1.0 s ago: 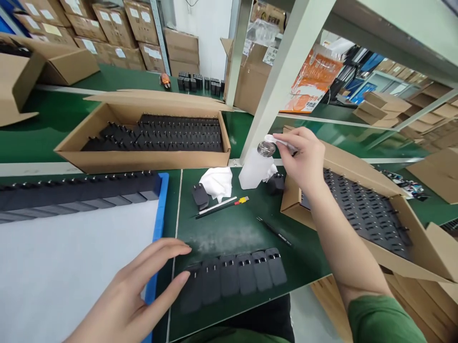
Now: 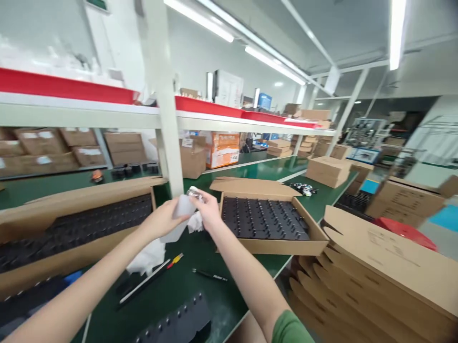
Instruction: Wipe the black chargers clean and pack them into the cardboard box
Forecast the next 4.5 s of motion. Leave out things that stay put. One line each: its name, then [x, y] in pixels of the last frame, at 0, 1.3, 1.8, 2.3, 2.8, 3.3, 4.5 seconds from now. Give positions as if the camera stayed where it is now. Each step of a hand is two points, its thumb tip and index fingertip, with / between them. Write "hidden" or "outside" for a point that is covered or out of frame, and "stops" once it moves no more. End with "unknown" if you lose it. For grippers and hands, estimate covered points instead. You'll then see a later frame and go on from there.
small white wiping cloth: [195, 193] [192, 209] [195, 204] [202, 202] [199, 205] [201, 205] [161, 291]
white plastic bottle with metal cap: [180, 215] hidden hidden [174, 217] [171, 220] hidden [179, 219]
right hand: [191, 191]/[191, 191] [195, 193]/[190, 194] [198, 186]/[194, 188] [201, 188]/[197, 190] [198, 192]/[195, 192] [201, 193]/[196, 194] [158, 280]/[159, 262]

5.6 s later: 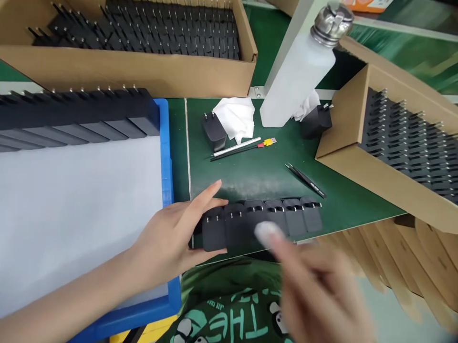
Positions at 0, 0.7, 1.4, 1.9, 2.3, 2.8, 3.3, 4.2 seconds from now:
small white wiping cloth: [268, 233] [307, 187] [275, 198] [339, 194] [338, 222] [323, 211] hidden [298, 285]
bunch of three black chargers: [234, 228] [234, 228] [234, 228] [234, 228] [234, 228] [241, 218] [213, 262] [204, 310]
left hand: [226, 243]/[222, 182] [253, 301]/[279, 281] [290, 289]/[321, 234] [289, 294]/[320, 236] [273, 273]/[289, 189] [258, 238]/[249, 204] [158, 227]/[209, 218] [175, 257]/[198, 231]
right hand: [280, 261]/[258, 237] [310, 192]/[289, 175] [285, 199]/[280, 217] [350, 190]/[333, 209] [339, 221]/[338, 214] [328, 212]/[326, 208] unknown

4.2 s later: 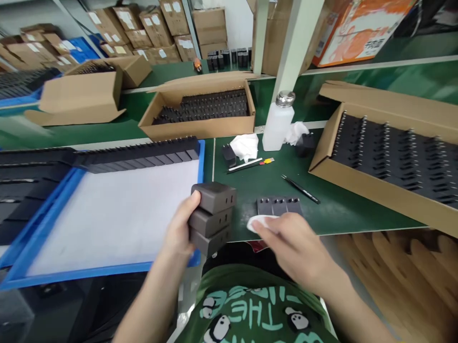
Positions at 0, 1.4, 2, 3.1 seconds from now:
small white wiping cloth: [260, 223] [322, 165] [343, 194] [290, 213]
bunch of three black chargers: [213, 218] [252, 219] [252, 219] [235, 211]
bunch of three black chargers: [279, 208] [286, 196] [278, 190] [280, 209]
left hand: [204, 191]/[214, 197] [293, 156]/[299, 183] [308, 168]/[293, 175] [245, 230]/[244, 190]
right hand: [274, 244]/[253, 235] [330, 183]/[319, 167] [350, 204]/[338, 199] [303, 228]/[292, 205]

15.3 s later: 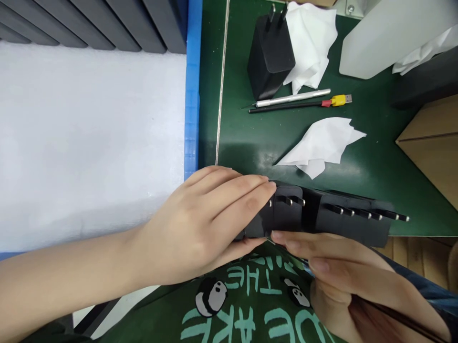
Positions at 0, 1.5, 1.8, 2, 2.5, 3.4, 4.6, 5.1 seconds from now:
black tweezers: [365, 301] [419, 305] [368, 298] [367, 298] [363, 298] stops
left hand: [260, 234]/[271, 189] [250, 253]/[261, 246] [242, 248]/[242, 262] [245, 259]/[237, 266] [251, 249]/[236, 263] [251, 250]/[235, 264] [250, 252]/[232, 265] [248, 251]/[229, 260]
right hand: [321, 273]/[311, 266] outside/[448, 293] [330, 294]/[321, 282] unknown

